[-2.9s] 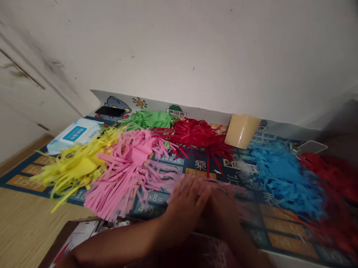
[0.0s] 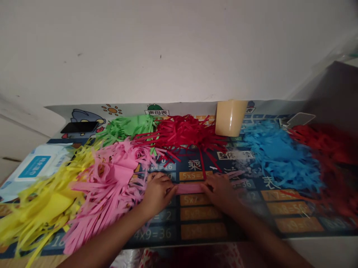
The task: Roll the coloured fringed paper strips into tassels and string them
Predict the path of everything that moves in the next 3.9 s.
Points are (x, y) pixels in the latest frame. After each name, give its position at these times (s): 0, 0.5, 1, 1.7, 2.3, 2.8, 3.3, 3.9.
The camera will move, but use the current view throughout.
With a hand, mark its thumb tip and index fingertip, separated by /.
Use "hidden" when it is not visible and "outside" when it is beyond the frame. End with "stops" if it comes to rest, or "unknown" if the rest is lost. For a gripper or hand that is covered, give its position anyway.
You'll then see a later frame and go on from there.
left hand: (177, 185)/(173, 192) (177, 183)/(174, 185) (184, 188)/(182, 189) (181, 194)/(180, 193) (179, 189)/(176, 194) (186, 194)/(185, 186) (182, 194)/(184, 196) (180, 189)/(181, 190)
right hand: (202, 183)/(205, 189) (203, 182)/(207, 187) (201, 184)/(200, 186) (208, 190)/(208, 190) (207, 187)/(210, 189) (207, 187)/(208, 188) (206, 193)/(206, 194) (206, 189)/(207, 189)

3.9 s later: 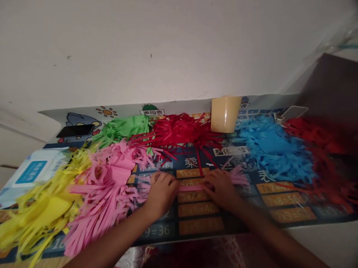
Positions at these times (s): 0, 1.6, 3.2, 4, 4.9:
pink fringed paper strip: (190, 188) (192, 185) (165, 220) (193, 206) (182, 221)
right hand: (203, 185)/(203, 185) (196, 186)/(196, 188) (248, 168)/(246, 168) (210, 193)/(210, 187) (192, 203)/(188, 199)

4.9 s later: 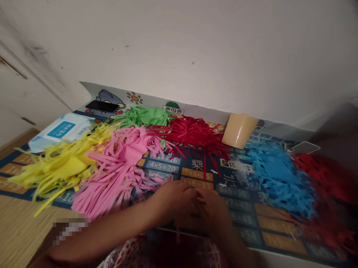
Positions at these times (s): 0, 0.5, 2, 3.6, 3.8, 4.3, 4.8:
pink fringed paper strip: (182, 211) (183, 208) (187, 229) (185, 262) outside (183, 242) (175, 241)
thin white string: hidden hidden hidden (211, 249) (238, 266) (228, 250) (199, 243)
left hand: (190, 201)/(191, 199) (193, 205)/(192, 200) (200, 214)/(202, 216) (206, 254)/(206, 259) (216, 265)/outside (189, 240)/(185, 249) (188, 215)/(188, 210)
right hand: (195, 198)/(190, 193) (195, 202)/(194, 200) (206, 213)/(204, 217) (216, 259)/(215, 264) (264, 266)/outside outside (240, 227)/(232, 226)

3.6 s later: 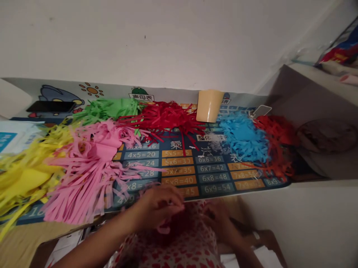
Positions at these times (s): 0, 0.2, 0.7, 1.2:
pink fringed paper strip: (167, 221) (164, 230) (171, 211) (157, 210)
thin white string: (193, 207) (212, 210) (205, 202) (178, 203)
left hand: (184, 209)/(185, 214) (196, 215)/(192, 225) (176, 207)/(173, 215) (165, 186)/(166, 183)
right hand: (201, 214)/(201, 218) (229, 203)/(229, 205) (343, 173)/(334, 176) (207, 181)/(204, 183)

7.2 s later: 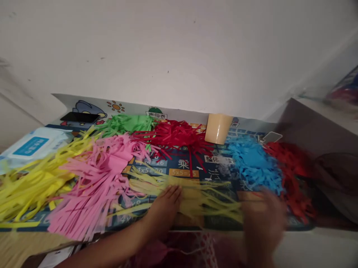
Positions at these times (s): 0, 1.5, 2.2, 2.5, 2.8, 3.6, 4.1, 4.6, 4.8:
yellow fringed paper strip: (186, 198) (181, 186) (182, 182) (182, 181) (182, 181) (182, 183) (181, 183) (184, 183) (185, 182)
left hand: (180, 209)/(185, 194) (172, 181)/(173, 178) (173, 186)/(174, 186) (170, 180)/(170, 183) (172, 176)/(165, 183) (170, 182)/(173, 183) (173, 176)/(167, 182) (173, 181)/(174, 181) (177, 184)/(174, 183)

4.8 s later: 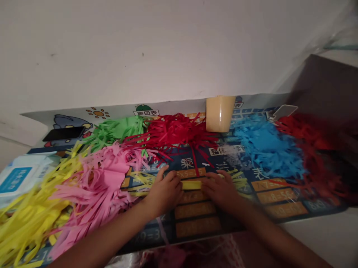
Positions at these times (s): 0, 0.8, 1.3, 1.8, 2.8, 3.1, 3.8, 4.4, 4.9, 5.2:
yellow fringed paper strip: (191, 185) (187, 185) (187, 184) (188, 184) (187, 188) (191, 186) (206, 245) (192, 230) (174, 228) (176, 233)
left hand: (183, 189)/(179, 188) (174, 186)/(174, 189) (175, 184)/(174, 185) (181, 185)/(181, 187) (178, 191)/(179, 188) (184, 188)/(186, 187) (192, 223)/(198, 218) (184, 218)/(188, 217) (184, 201)/(186, 202) (186, 203)/(191, 205)
right hand: (205, 187)/(203, 189) (201, 182)/(203, 184) (201, 180)/(202, 182) (195, 183)/(194, 184) (200, 183)/(200, 186) (196, 185)/(196, 187) (197, 219)/(199, 219) (216, 195)/(215, 194) (239, 168)/(237, 166) (237, 165)/(235, 165)

